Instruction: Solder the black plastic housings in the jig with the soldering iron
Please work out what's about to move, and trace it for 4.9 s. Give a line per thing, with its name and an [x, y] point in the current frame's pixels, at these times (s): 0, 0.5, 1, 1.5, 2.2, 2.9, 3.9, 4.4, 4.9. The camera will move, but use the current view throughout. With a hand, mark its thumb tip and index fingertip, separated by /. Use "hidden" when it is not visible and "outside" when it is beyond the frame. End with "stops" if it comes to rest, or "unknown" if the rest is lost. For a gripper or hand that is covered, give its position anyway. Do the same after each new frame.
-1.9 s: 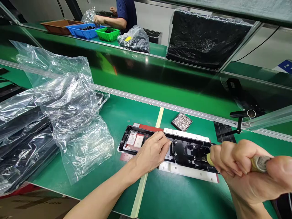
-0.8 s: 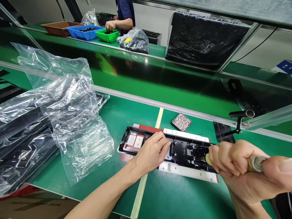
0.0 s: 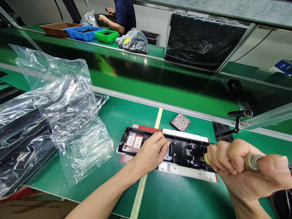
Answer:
soldering iron with yellowish handle: [221, 159] [221, 159] [221, 160] [221, 160] [237, 154] [220, 144] [216, 140] [219, 142] [214, 142]
left hand: [168, 142]/[169, 148] [167, 142]/[169, 148] [168, 142]/[169, 148] [168, 142]/[169, 148] [167, 142]/[168, 148] [166, 142]/[167, 149] [166, 143]/[167, 149] [163, 144]/[164, 148] [193, 130]/[196, 126]
right hand: [271, 153]/[242, 172] [272, 150]/[241, 171] [271, 150]/[241, 172] [269, 151]/[242, 171] outside/[281, 162] [260, 121]/[240, 145] [248, 116]/[228, 140] [229, 120]/[211, 139] [221, 119]/[207, 139]

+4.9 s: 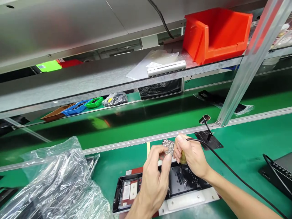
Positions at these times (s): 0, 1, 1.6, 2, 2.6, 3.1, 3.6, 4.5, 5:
left hand: [167, 154]/[170, 148] [191, 140]/[195, 141] [190, 141]/[197, 137] [189, 140]/[198, 136] [185, 138]/[195, 135] [186, 140]/[194, 138] [187, 141]/[193, 138] [189, 140]/[196, 138] [189, 140]/[196, 138]
right hand: [177, 137]/[180, 156] [192, 143]/[177, 159] [174, 141]/[173, 154] [173, 142]/[174, 154] [170, 140]/[169, 152] [170, 140]/[170, 153] [171, 139]/[172, 154] [173, 139]/[180, 155] [174, 138]/[173, 154]

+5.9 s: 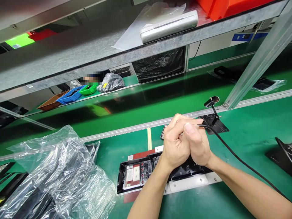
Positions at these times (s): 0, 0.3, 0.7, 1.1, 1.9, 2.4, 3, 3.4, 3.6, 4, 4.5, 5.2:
right hand: [183, 124]/[174, 141] [182, 122]/[179, 142] [179, 122]/[187, 142] [178, 122]/[187, 142] [179, 123]/[188, 142] [180, 122]/[187, 142] [179, 124]/[187, 142] stops

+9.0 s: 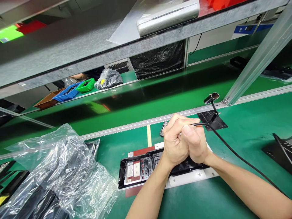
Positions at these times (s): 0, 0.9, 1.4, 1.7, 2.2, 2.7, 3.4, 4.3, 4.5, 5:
left hand: [195, 129]/[201, 127] [194, 128]/[201, 124] [194, 129]/[201, 124] [194, 129]/[201, 126] [193, 129]/[201, 126] [193, 128]/[201, 129] [193, 128]/[201, 127] [195, 129]/[203, 125] [197, 127]/[204, 123] [181, 135]/[186, 101]
right hand: [179, 125]/[186, 141] [178, 125]/[185, 141] [178, 125]/[186, 141] [179, 125]/[186, 142] [178, 125]/[186, 142] [179, 125]/[186, 142] [179, 126]/[186, 142] [182, 125]/[179, 139] [188, 124]/[183, 139] [187, 119]/[189, 141]

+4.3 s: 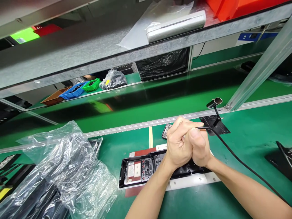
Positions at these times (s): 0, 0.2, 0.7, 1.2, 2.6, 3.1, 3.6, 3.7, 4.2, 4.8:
soldering iron with yellowish handle: [193, 147] [193, 146] [188, 147] [186, 145] stops
left hand: [197, 132]/[205, 129] [200, 131]/[207, 127] [185, 137]/[189, 105] [159, 156]/[162, 161] [163, 165]/[166, 159] stops
right hand: [185, 127]/[181, 142] [191, 127]/[186, 141] [190, 122]/[191, 144] [196, 117]/[195, 141] [191, 121]/[198, 142] stops

